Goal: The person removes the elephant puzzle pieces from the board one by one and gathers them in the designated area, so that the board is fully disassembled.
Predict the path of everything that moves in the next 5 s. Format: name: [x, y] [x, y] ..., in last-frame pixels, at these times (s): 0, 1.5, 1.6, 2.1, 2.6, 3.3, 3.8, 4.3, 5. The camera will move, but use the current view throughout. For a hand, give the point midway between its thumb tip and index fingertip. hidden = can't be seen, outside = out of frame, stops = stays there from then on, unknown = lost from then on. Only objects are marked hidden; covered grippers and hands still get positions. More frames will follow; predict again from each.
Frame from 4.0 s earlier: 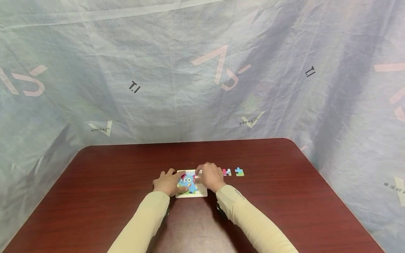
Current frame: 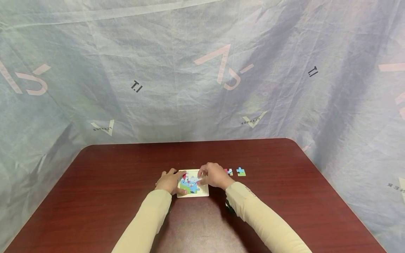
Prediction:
pale blue puzzle piece with pink tab: [195, 180] [199, 176] [202, 175] [214, 175] [218, 182] [218, 184] stops
right hand: [201, 182] [204, 177] [206, 176] [216, 177] [222, 184] [222, 185] [219, 181] [212, 180] [201, 181]

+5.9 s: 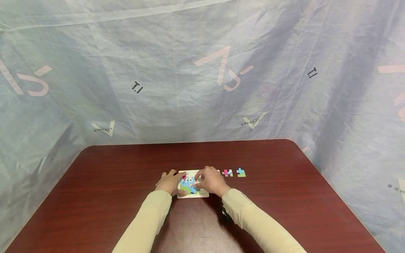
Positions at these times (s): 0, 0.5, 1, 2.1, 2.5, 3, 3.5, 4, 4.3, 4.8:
blue elephant face puzzle piece: [192, 182] [192, 182] [192, 182] [198, 176] [201, 175] [206, 175] [216, 175] [225, 178] [231, 183] [232, 185]
right hand: [197, 184] [197, 184] [197, 184] [201, 178] [204, 177] [211, 176] [220, 177] [230, 179] [235, 184] [236, 185]

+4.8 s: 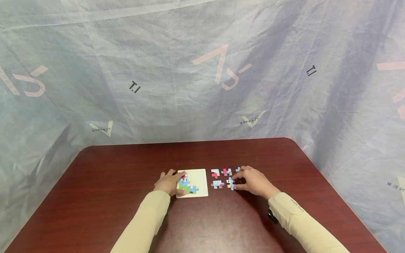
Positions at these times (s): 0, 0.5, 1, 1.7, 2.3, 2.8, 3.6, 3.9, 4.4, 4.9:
right hand: [235, 185] [235, 183] [227, 178] [211, 183] [200, 188] [196, 189] [196, 191] [199, 186] stops

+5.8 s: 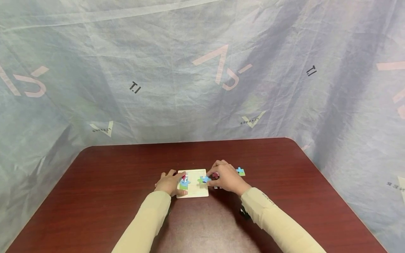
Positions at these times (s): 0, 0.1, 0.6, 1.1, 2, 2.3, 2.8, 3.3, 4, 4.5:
blue and green puzzle piece: [204, 180] [206, 179] [219, 178] [231, 180] [244, 183] stops
right hand: [209, 181] [211, 180] [224, 179] [235, 181] [249, 184] [250, 184] [246, 181] [234, 179] [215, 180] [204, 180]

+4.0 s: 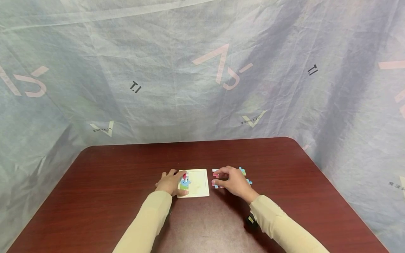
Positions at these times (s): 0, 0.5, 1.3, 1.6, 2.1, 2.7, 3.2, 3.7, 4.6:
pink and yellow corner puzzle piece: [185, 175] [185, 175] [185, 175] [185, 175] [185, 175] [185, 176] [188, 177] [192, 178] [196, 179]
right hand: [216, 180] [205, 180] [192, 178] [190, 178] [190, 179] [190, 179] [192, 179] [196, 179] [200, 180]

